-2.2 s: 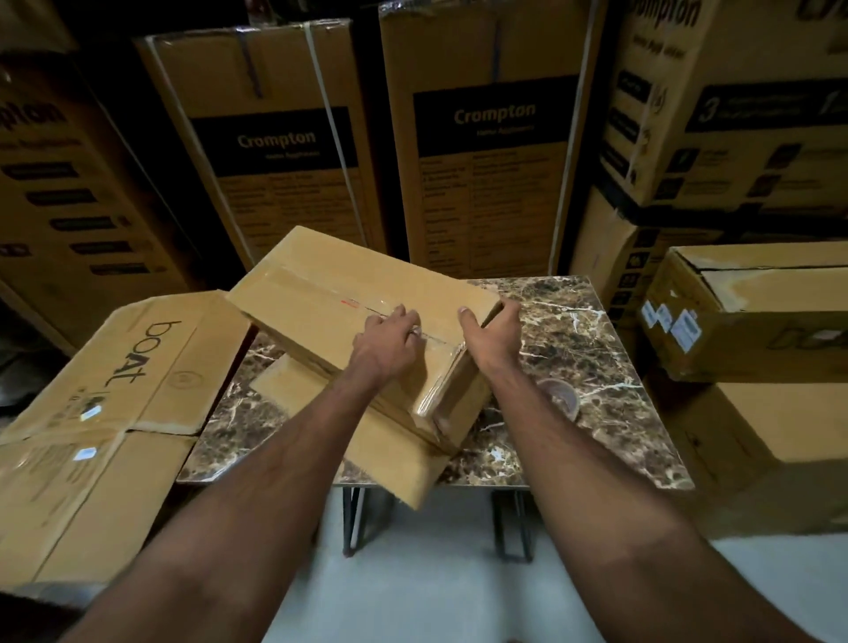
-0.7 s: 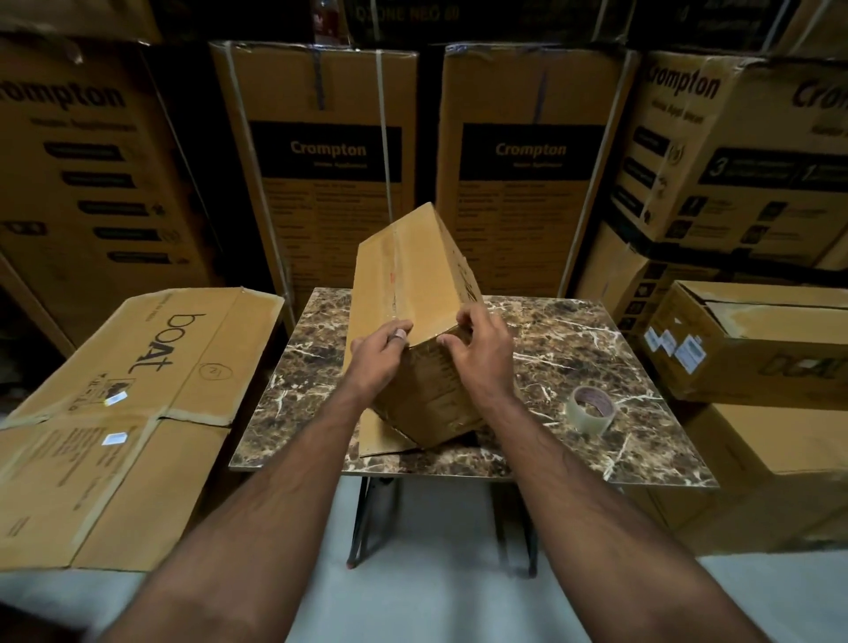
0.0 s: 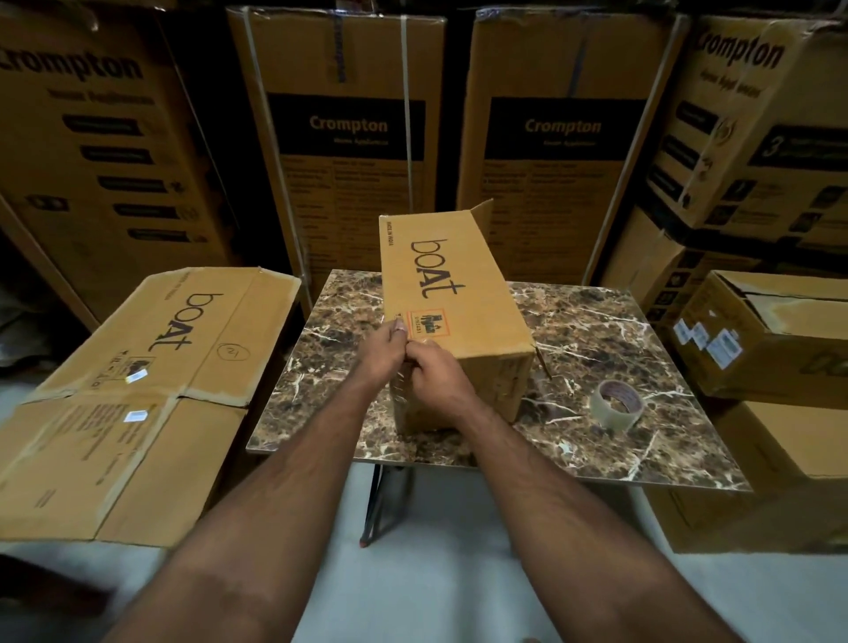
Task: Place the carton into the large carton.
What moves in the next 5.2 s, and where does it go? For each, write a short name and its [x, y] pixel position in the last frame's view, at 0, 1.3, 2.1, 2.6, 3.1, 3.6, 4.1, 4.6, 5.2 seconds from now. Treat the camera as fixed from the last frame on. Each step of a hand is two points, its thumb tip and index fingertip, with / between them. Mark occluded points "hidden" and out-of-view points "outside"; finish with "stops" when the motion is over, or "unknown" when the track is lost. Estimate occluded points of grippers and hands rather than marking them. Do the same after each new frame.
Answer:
boAt carton with blue-printed tape: [453, 316] [451, 312] [429, 311] [408, 304] [415, 297] [419, 289] [420, 296] [413, 301] [406, 312]
small blue-handled scissors: hidden hidden [387, 290] [278, 260] [348, 228] [359, 222] [370, 216] [383, 210] [340, 225]
left hand: [402, 325]/[413, 333] [381, 295]/[390, 316] [372, 304]/[370, 258] [316, 276]/[305, 260] [373, 230]/[373, 200] [366, 215]/[357, 190] [365, 203]/[357, 202] [367, 221]/[366, 226] [350, 244]/[351, 240]
right hand: [421, 368]/[397, 357] [404, 360]/[392, 329] [420, 342]/[423, 320] [410, 309]/[432, 306] [428, 241]/[444, 219] [478, 161]/[460, 175] [461, 249]/[476, 234] [473, 215]/[482, 219] [479, 242]/[487, 226]

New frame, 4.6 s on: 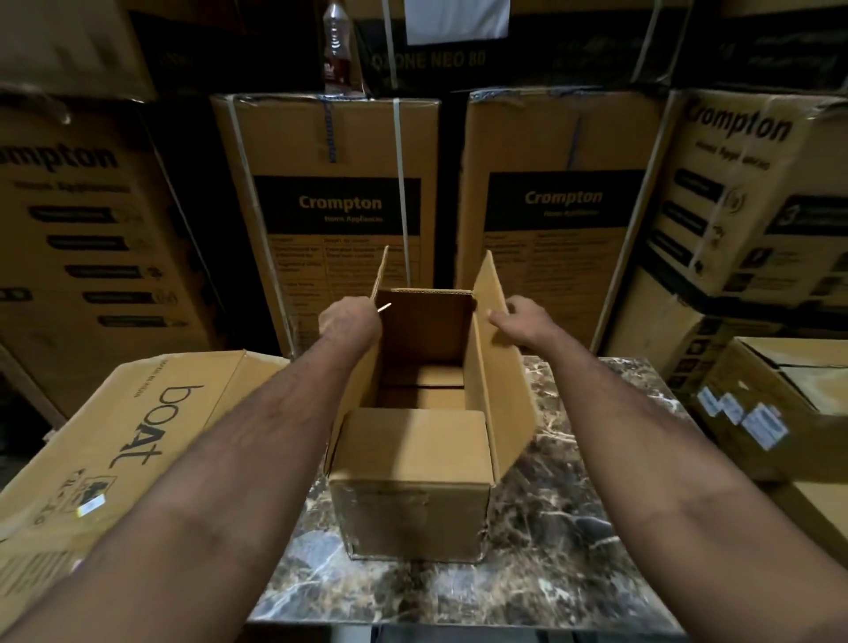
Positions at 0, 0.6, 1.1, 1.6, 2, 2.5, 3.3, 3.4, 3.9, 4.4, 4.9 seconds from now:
boAt carton with blue-printed tape: [421, 418] [414, 442] [413, 432] [417, 446] [535, 395] outside outside outside outside outside outside
small blue-handled scissors: [382, 309] [322, 352] [377, 357] [437, 362] [489, 367] outside outside outside outside outside outside
left hand: [363, 324]/[361, 328] [343, 361]/[343, 353] [418, 411]/[407, 394] [392, 410]/[353, 424] [504, 347]/[462, 359] outside outside outside outside outside outside
right hand: [489, 311]/[497, 313] [502, 351]/[508, 328] [421, 404]/[419, 381] [466, 421]/[464, 430] [607, 386]/[596, 392] outside outside outside outside outside outside

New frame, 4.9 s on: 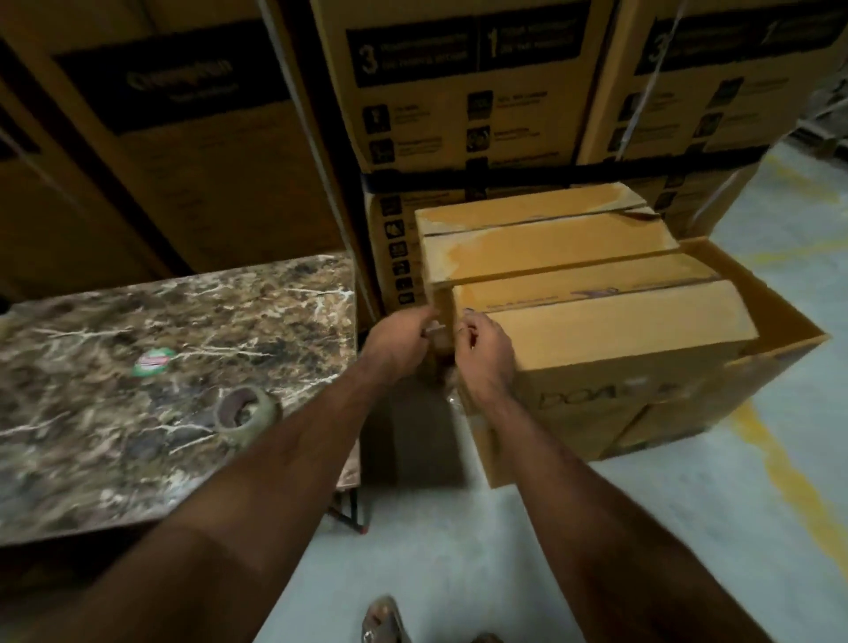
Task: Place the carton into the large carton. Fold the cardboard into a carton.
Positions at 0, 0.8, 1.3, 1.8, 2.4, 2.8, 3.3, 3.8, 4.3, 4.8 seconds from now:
boAt carton with blue-printed tape: [596, 347] hidden hidden hidden [342, 395] stops
small blue-handled scissors: [432, 327] hidden hidden outside [115, 429] [214, 437] stops
left hand: [428, 324]/[438, 308] outside outside outside [74, 446]/[109, 432] outside/[1, 433] outside outside outside outside
right hand: [462, 324]/[459, 321] outside outside outside [140, 443]/[163, 442] outside/[2, 435] outside outside outside outside

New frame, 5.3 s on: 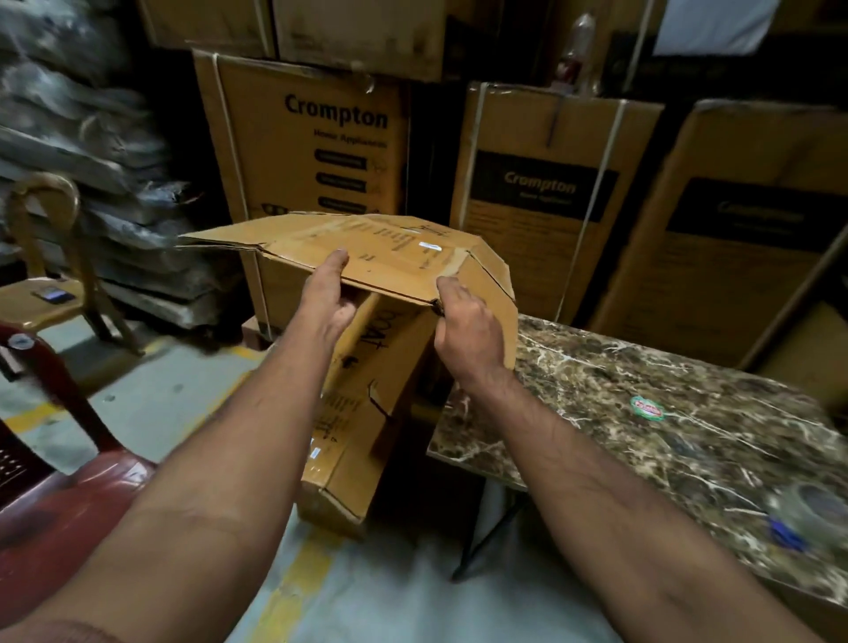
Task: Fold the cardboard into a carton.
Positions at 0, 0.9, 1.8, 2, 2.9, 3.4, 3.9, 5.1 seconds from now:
boAt cardboard carton with small white labels: [384, 259] [699, 391] [655, 342] [645, 353] [677, 426] [652, 421] [678, 370] [615, 358]
left hand: [349, 256]/[353, 260] [668, 398]/[657, 391] [653, 382]/[647, 381] [586, 324]/[587, 334] [645, 366]/[636, 358] [608, 341]/[598, 348] [586, 230]/[581, 237] [520, 267]/[519, 274]
right hand: [449, 316]/[442, 280] [659, 517]/[676, 469] [630, 343]/[645, 331] [624, 392]/[620, 368] [661, 331]/[688, 284] [665, 346]/[675, 320] [776, 286]/[804, 271] [674, 288]/[693, 309]

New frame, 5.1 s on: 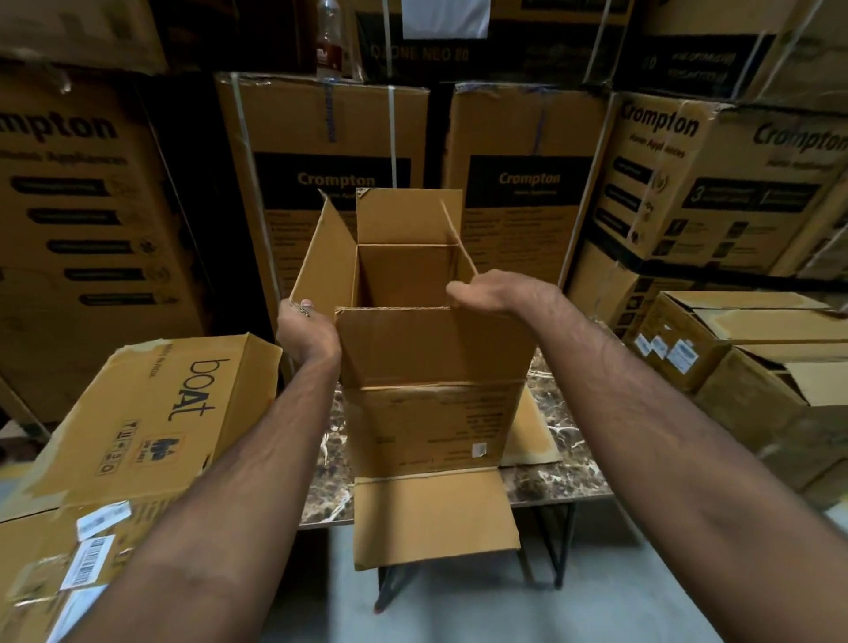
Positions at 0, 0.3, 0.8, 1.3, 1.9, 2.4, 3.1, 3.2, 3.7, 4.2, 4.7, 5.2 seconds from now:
boAt cardboard carton with small white labels: [417, 371] [431, 369] [432, 361] [426, 364] [424, 391] [414, 371] [396, 357] [395, 359] [411, 371] [419, 365] [430, 354] [428, 356]
left hand: [298, 302]/[301, 308] [304, 307]/[273, 302] [325, 305]/[288, 276] [354, 371]/[347, 339] [389, 346]/[372, 325] [391, 289]/[374, 271] [395, 279]/[378, 268] [394, 265]/[375, 260] [389, 270]/[381, 266] [336, 286]/[324, 275] [333, 259]/[324, 250] [410, 302]/[395, 307]
right hand: [448, 286]/[473, 296] [509, 273]/[550, 285] [514, 322]/[517, 302] [479, 365]/[481, 358] [441, 339]/[451, 306] [439, 253]/[450, 225] [452, 186]/[452, 196] [452, 192]/[441, 218] [451, 268]/[438, 254] [482, 271]/[485, 265] [494, 272]/[493, 269] [439, 289]/[458, 303]

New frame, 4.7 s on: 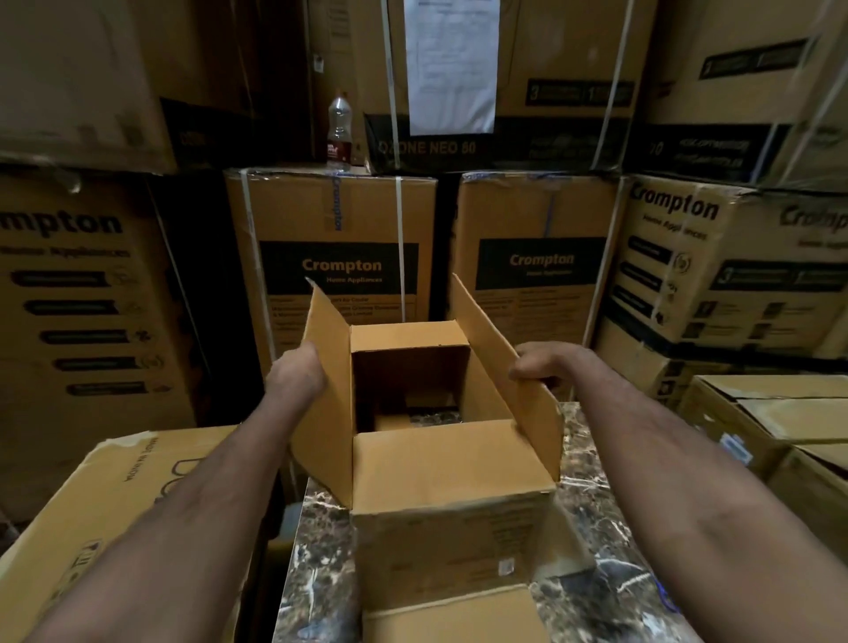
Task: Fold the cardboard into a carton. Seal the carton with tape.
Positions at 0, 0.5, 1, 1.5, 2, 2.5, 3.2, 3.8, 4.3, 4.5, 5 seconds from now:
boAt cardboard carton with small white labels: [437, 457] [434, 461] [432, 478] [433, 496] [438, 492] [447, 491] [435, 486] [413, 492] stops
roll of clear tape: [682, 552] [682, 552] [682, 552] [682, 552] [682, 552] [682, 552] [682, 552] [688, 546] [693, 541] [658, 463] [506, 347]
left hand: [320, 370]/[310, 358] [408, 425]/[393, 423] [431, 475]/[396, 426] [440, 514]/[392, 460] [452, 503]/[396, 456] [502, 511]/[437, 466] [445, 519]/[407, 450] [671, 548]/[662, 529] [686, 516]/[681, 517] [660, 431]/[657, 435] [447, 343]/[440, 345]
right hand: [509, 380]/[507, 372] [444, 404]/[467, 411] [451, 442]/[471, 413] [459, 472]/[473, 437] [466, 458]/[475, 428] [548, 417]/[557, 422] [525, 459]/[550, 452] [671, 534]/[667, 530] [693, 564]/[686, 548] [663, 477]/[653, 466] [518, 354]/[511, 348]

